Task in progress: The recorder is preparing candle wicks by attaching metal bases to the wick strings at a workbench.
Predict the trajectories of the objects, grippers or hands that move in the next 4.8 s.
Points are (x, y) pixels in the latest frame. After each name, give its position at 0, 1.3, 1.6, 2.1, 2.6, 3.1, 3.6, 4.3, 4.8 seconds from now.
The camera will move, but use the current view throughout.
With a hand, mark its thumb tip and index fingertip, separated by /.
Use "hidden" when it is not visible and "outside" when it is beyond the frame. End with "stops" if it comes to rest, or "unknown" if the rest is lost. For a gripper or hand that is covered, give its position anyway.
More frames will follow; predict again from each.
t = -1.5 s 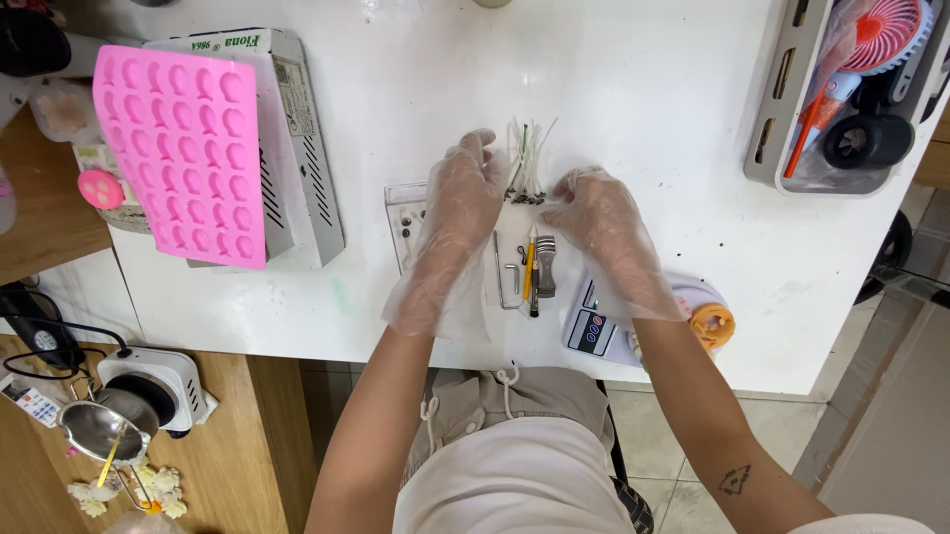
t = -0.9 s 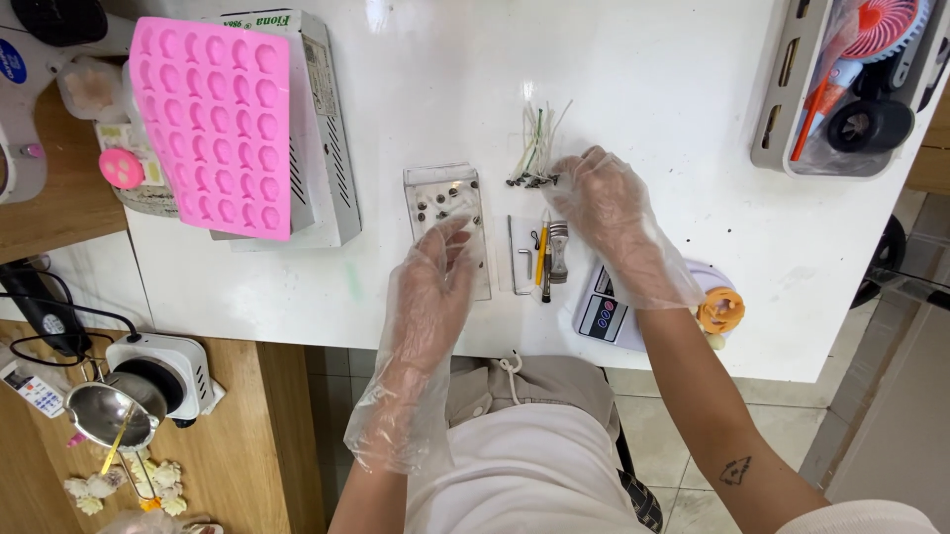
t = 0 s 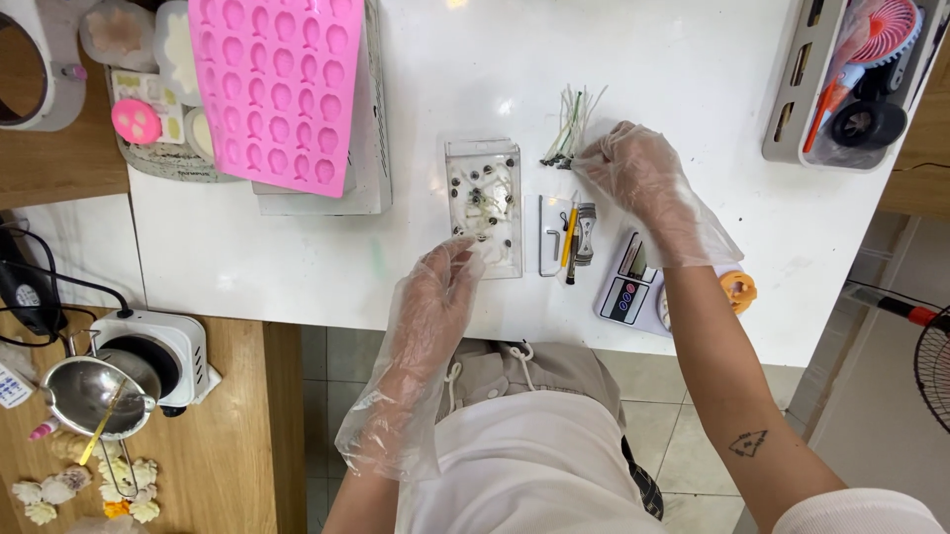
white candle wick with metal base: (583, 122) (585, 125) (587, 123) (599, 128) (598, 121) (603, 145) (602, 147) (596, 145) (603, 162)
left hand: (476, 263)/(470, 243) (507, 278)/(498, 258) (505, 281)/(498, 260) (505, 285)/(497, 264) (506, 292)/(497, 271) (507, 293)/(496, 274) (508, 296)/(497, 275) (502, 299)/(492, 279) (500, 302)/(491, 278)
right hand: (583, 171)/(591, 162) (585, 185)/(593, 162) (588, 184)/(603, 159) (577, 184)/(598, 165) (598, 160)/(594, 132) (586, 187)/(604, 159) (578, 181)/(588, 164) (578, 169)/(586, 170) (586, 180)/(593, 181)

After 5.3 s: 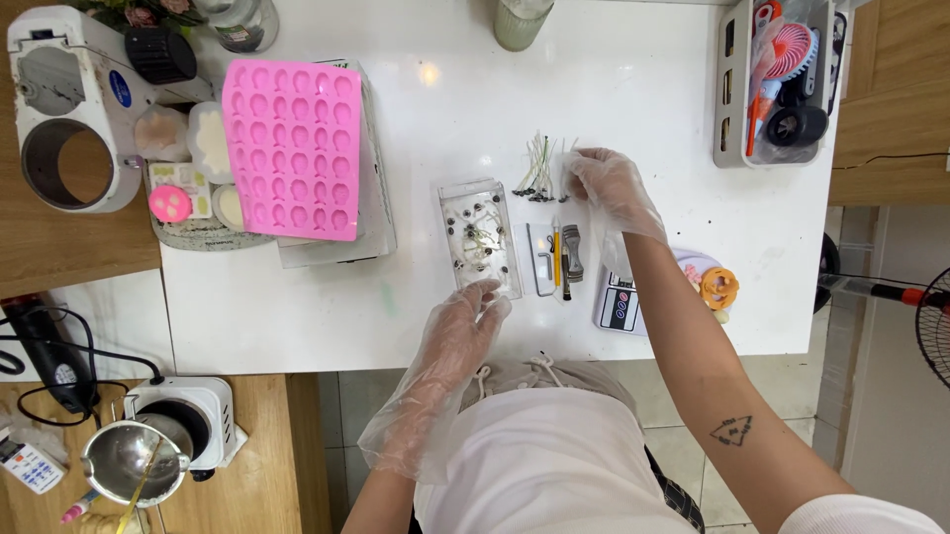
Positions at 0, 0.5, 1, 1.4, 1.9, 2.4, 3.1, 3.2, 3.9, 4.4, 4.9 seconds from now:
white candle wick with metal base: (568, 168) (542, 166) stops
white candle wick with metal base: hidden hidden hidden hidden hidden (464, 247) (478, 250) (475, 249) (464, 249) (408, 240) (435, 268)
left hand: (503, 303)/(494, 283) (460, 371)/(445, 341) (424, 463)/(400, 444) (440, 290)/(433, 282) (468, 242)/(477, 241) (457, 216)/(469, 214) (471, 214)/(482, 216) (466, 213)/(477, 213) (454, 222)/(472, 226) (391, 206)/(413, 201) (421, 241)/(440, 239)
right hand: (572, 160)/(572, 160) (581, 181)/(584, 168) (493, 204)/(490, 179) (472, 240)/(490, 235) (467, 265)/(473, 259) (467, 268)/(473, 273) (480, 274)/(486, 288) (479, 281)/(483, 294) (471, 278)/(477, 287) (513, 250)/(519, 250) (440, 291)/(444, 291)

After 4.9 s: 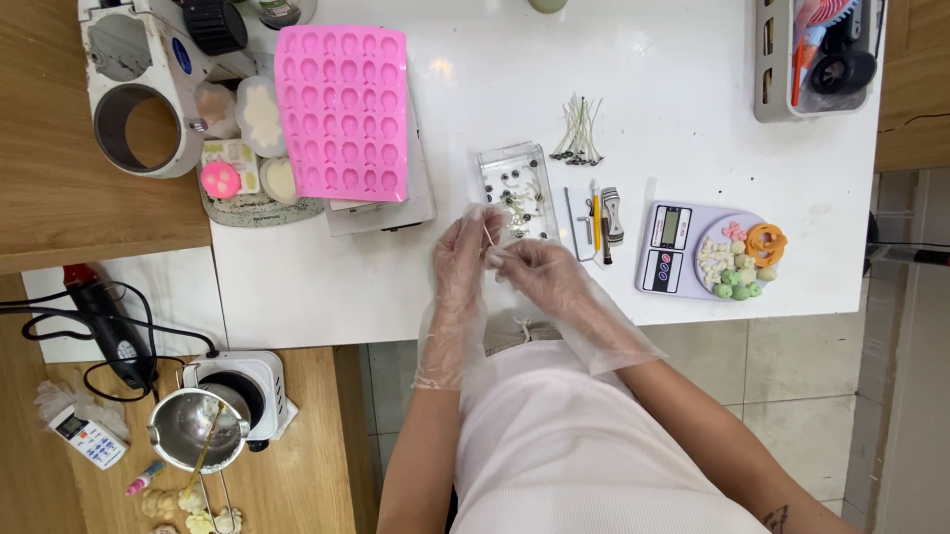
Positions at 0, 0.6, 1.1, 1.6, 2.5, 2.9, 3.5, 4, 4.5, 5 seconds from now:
white candle wick with metal base: (490, 240) (527, 234) (607, 136) (593, 130) stops
white candle wick with metal base: hidden hidden hidden hidden hidden hidden hidden (526, 232) (517, 219) (499, 202)
left hand: (474, 215)/(490, 213) (513, 203)/(521, 204) (455, 172)/(478, 168) (450, 189)/(478, 189) (439, 208)/(459, 199) (426, 225)/(444, 215) (420, 230)/(439, 224) (519, 226)/(520, 220) (510, 196)/(526, 200) (477, 185)/(489, 183)
right hand: (496, 263)/(496, 265) (541, 262)/(543, 265) (602, 171)/(608, 177) (608, 135)/(614, 157) (621, 114)/(619, 120) (536, 199)/(538, 188) (519, 211)/(529, 210) (533, 244)/(528, 243) (528, 217)/(522, 226) (530, 237)/(526, 219)

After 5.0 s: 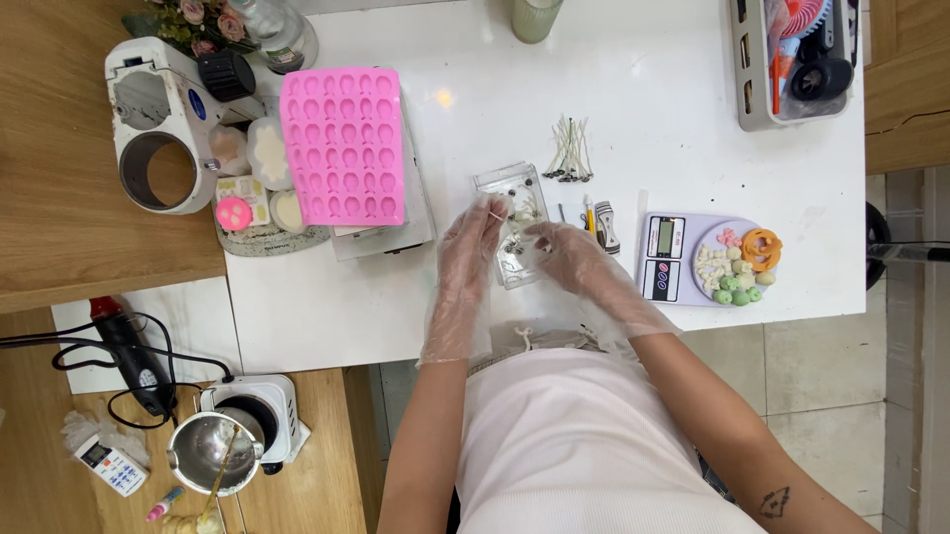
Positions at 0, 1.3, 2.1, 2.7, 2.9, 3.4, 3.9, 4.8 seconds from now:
white candle wick with metal base: (502, 220) (590, 157) (581, 150) stops
left hand: (480, 204)/(492, 202) (468, 226)/(475, 221) (439, 235)/(448, 229) (435, 250)/(445, 243) (431, 252)/(444, 245) (429, 263)/(442, 256) (445, 274)/(456, 268) (462, 250)/(465, 251)
right hand: (533, 253)/(529, 235) (593, 164)/(604, 171) (592, 147)/(595, 156) (536, 245)/(544, 234) (514, 258)/(526, 242) (527, 233)/(539, 215) (531, 242)/(544, 238) (536, 240)/(523, 217)

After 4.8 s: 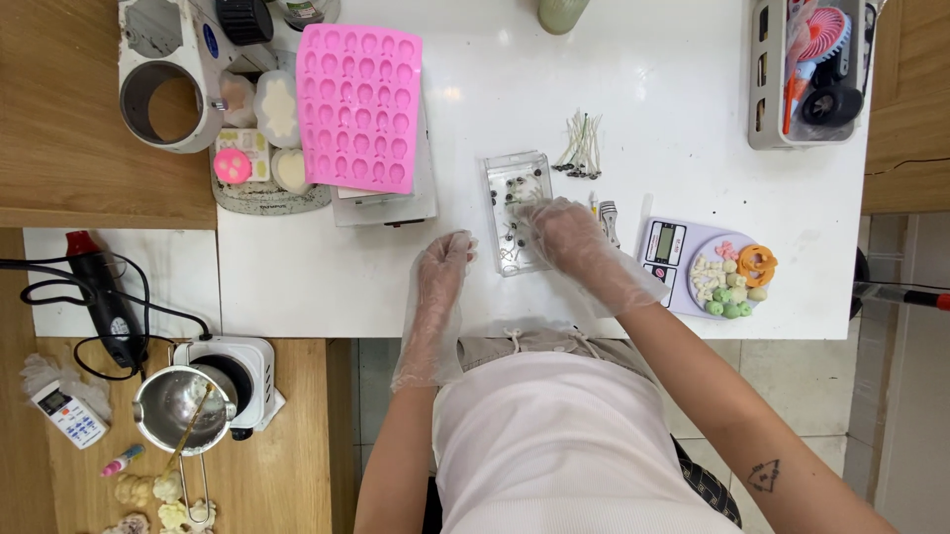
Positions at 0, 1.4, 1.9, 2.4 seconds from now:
white candle wick with metal base: (527, 217) (510, 241) (504, 212) (517, 222)
left hand: (464, 236)/(466, 237) (500, 221)/(507, 229) (481, 209)/(488, 213) (507, 204)/(518, 203)
right hand: (540, 231)/(528, 207) (518, 257)/(511, 254) (516, 221)/(517, 228) (516, 230)/(508, 248)

